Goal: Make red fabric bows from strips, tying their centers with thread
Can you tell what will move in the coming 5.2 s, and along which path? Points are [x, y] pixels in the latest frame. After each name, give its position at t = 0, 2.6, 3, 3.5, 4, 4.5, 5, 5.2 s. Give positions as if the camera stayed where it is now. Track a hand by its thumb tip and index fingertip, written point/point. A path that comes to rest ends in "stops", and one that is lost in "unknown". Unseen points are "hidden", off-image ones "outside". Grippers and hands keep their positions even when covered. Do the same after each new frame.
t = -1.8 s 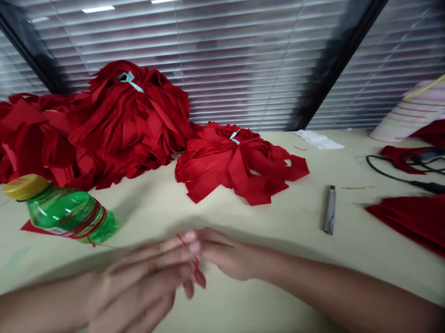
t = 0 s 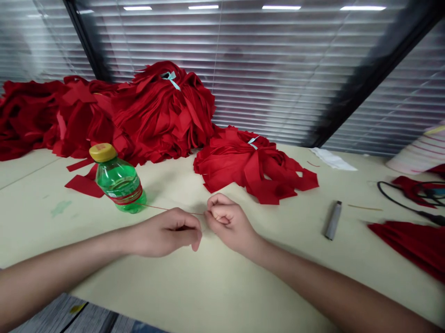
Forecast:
long red thread: [177, 212] [200, 235] [199, 236] [199, 234] [178, 243] stops
silver utility knife: [334, 220] [334, 220] [334, 220] [332, 222] [336, 219] [318, 213] [335, 215] [323, 222]
left hand: [202, 238]/[196, 252] outside outside outside [208, 320]/outside [195, 318]/[190, 317] outside outside/[189, 296]
right hand: [208, 217]/[230, 223] [257, 212]/[254, 192] [313, 252]/[310, 246] [308, 230]/[304, 220] [318, 223]/[319, 205] [334, 231]/[323, 206] [332, 229]/[325, 203] [323, 229]/[314, 212]

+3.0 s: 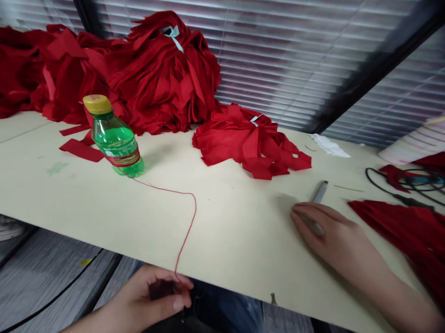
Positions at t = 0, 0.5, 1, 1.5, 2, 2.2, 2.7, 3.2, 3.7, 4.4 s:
long red thread: [193, 198] [193, 197] [173, 207] [172, 207] [172, 207] [171, 206] [172, 206] [174, 208] [174, 207] [172, 205]
silver utility knife: [318, 199] [315, 197] [318, 196] [305, 191] [320, 190] [308, 196] [301, 194] [301, 197] [299, 196] [237, 256]
left hand: [184, 303]/[190, 291] [183, 273]/[180, 292] [196, 267]/[199, 292] [184, 267]/[181, 268] [153, 290]/[161, 266] [183, 279]/[181, 241] [175, 258]/[182, 244] [167, 280]/[180, 238] [180, 270]/[189, 247] [178, 270]/[186, 251]
right hand: [294, 217]/[292, 214] [293, 201]/[290, 194] [303, 196]/[307, 183] [316, 203]/[310, 183] [315, 197]/[314, 177] [307, 198]/[302, 185] [303, 205]/[298, 189] [301, 204]/[296, 190] [301, 205]/[296, 191] [254, 259]/[237, 250]

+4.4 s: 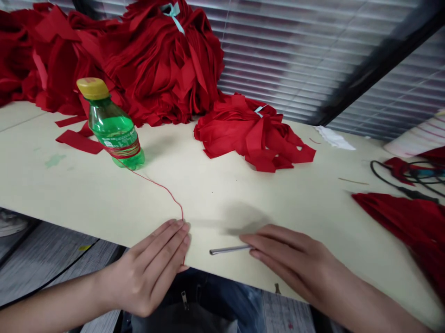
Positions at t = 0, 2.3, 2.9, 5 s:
long red thread: [174, 198] [169, 192] [169, 192] [145, 178]
silver utility knife: [243, 248] [219, 265] [224, 266] [269, 205]
left hand: [182, 262]/[190, 243] [175, 264]/[191, 244] [175, 265]/[192, 245] [138, 210]/[148, 182]
right hand: [260, 252]/[243, 242] [239, 277]/[207, 258] [247, 279]/[215, 263] [248, 275]/[244, 296]

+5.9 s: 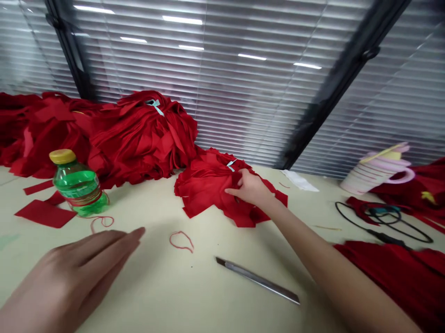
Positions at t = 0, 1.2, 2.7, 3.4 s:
red fabric strip: hidden hidden [232, 194] [224, 179]
small tied bundle of red fabric strips: [222, 185] [224, 186] [218, 166] [218, 172]
left hand: [119, 254]/[139, 235] [218, 164]/[211, 166] [247, 170]/[241, 179] [198, 183]/[195, 182]
right hand: [229, 184]/[234, 177] [242, 179]/[243, 177] [245, 170]/[247, 175] [247, 179]/[248, 178]

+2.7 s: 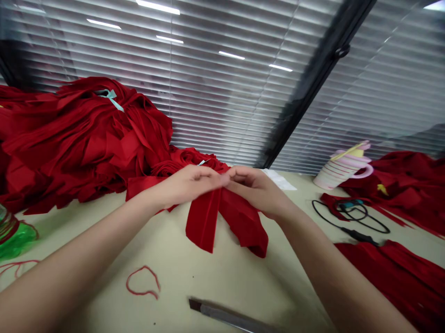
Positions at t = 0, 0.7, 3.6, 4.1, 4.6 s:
silver utility knife: [233, 319] [233, 319] [233, 319] [233, 319] [213, 309]
red fabric strip: [207, 213] [199, 191] hidden hidden outside
small tied bundle of red fabric strips: [195, 171] [195, 178] [196, 185] stops
left hand: [224, 182]/[218, 190] [168, 197]/[162, 197] unknown
right hand: [221, 182]/[225, 186] [224, 191]/[226, 189] unknown

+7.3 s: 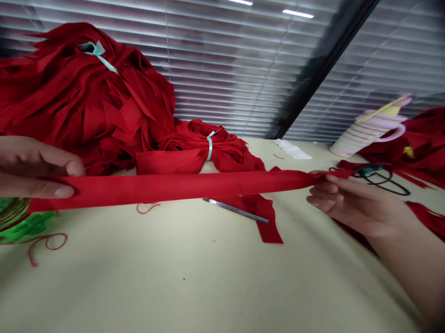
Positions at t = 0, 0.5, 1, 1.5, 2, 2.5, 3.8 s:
red fabric strip: [188, 187] [231, 235] [209, 247] [206, 250] [204, 284] [204, 278] [205, 287]
right hand: [318, 179]/[330, 188] [286, 227]/[308, 205] [204, 281]/[191, 287] [182, 294]/[181, 286] [190, 309]/[196, 282] [195, 257]/[208, 257] [195, 253]/[210, 265]

